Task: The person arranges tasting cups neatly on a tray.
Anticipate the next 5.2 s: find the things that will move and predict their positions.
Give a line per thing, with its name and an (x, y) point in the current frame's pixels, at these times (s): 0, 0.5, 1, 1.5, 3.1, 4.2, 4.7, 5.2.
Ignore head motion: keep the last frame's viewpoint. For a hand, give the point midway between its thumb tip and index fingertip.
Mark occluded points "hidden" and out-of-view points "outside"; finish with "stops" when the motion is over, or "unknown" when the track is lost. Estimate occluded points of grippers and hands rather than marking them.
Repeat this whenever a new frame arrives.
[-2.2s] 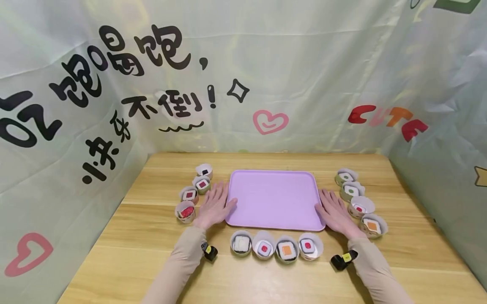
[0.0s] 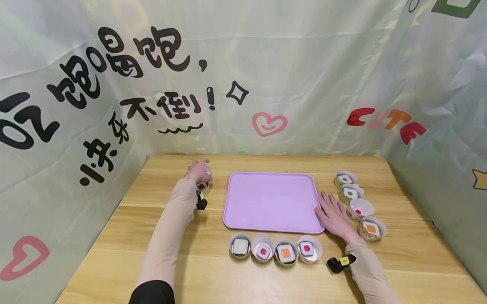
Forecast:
pale tasting cup with black-centered sushi: (206, 171) (207, 172) (207, 171) (206, 166) (234, 175) (237, 180) (239, 178) (240, 176)
left hand: (213, 170) (213, 172) (214, 171) (213, 165) (242, 173) (241, 180) (246, 177) (246, 175)

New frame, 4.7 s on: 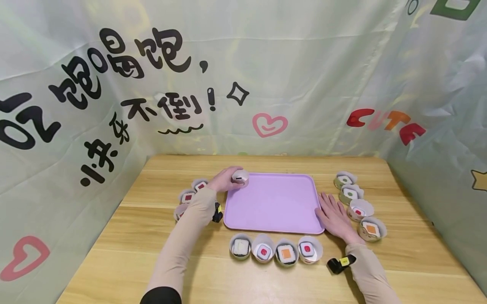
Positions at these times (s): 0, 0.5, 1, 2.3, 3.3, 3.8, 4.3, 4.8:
left hand: (246, 177) (246, 176) (247, 175) (236, 172) (210, 172) (211, 175) (211, 178) (209, 181)

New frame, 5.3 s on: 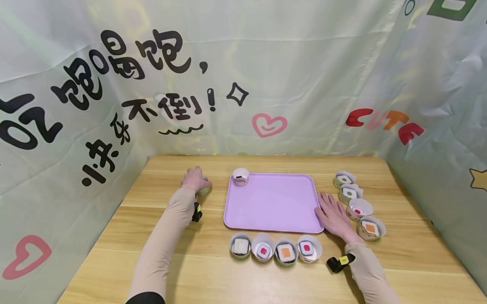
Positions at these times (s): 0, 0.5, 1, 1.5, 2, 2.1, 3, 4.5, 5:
green tasting cup with red-centered sushi: (203, 188) (203, 187) (202, 185) (202, 182) (202, 180) (202, 180) (217, 170) (247, 166) (256, 170)
left hand: (209, 179) (209, 181) (208, 180) (208, 177) (208, 175) (208, 175) (227, 171) (257, 168) (264, 172)

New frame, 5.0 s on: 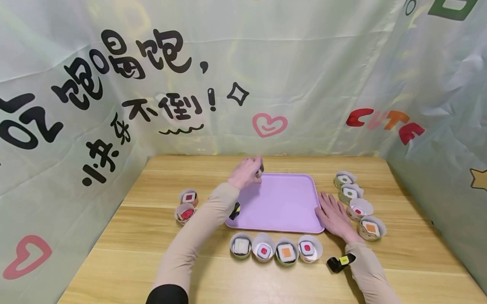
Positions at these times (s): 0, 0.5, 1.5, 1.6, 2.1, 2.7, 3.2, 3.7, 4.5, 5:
green tasting cup with red-centered sushi: (256, 170) (260, 173) stops
left hand: (265, 172) (268, 176) (269, 179) (269, 178) (269, 178) (269, 178) (270, 177) (270, 177) (270, 169) (241, 162)

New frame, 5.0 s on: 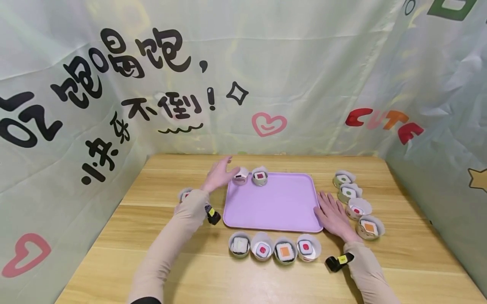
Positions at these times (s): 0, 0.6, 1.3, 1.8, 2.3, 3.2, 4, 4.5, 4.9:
pink tasting cup with red-centered sushi: (185, 195) (185, 195) (185, 195) (185, 195) (189, 198) (189, 195) (191, 187) (193, 184) (197, 180)
left hand: (240, 162) (203, 175) (201, 191) (202, 196) (200, 200) (199, 199) (198, 188) (198, 185) (203, 180)

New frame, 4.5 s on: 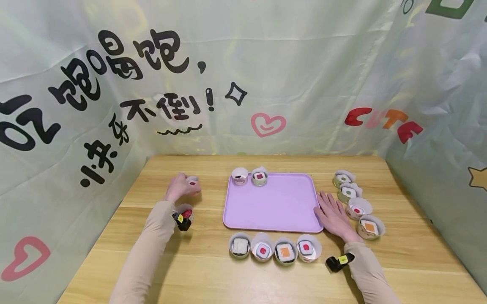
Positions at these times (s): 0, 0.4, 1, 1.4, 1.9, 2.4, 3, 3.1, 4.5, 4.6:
pink tasting cup with red-centered sushi: (193, 185) (197, 181) (200, 179) (203, 179) (211, 177) (227, 172) (250, 168) (254, 167) (282, 171) (283, 173)
left hand: (198, 186) (203, 181) (207, 181) (211, 180) (220, 176) (236, 172) (258, 169) (262, 168) (289, 171) (291, 172)

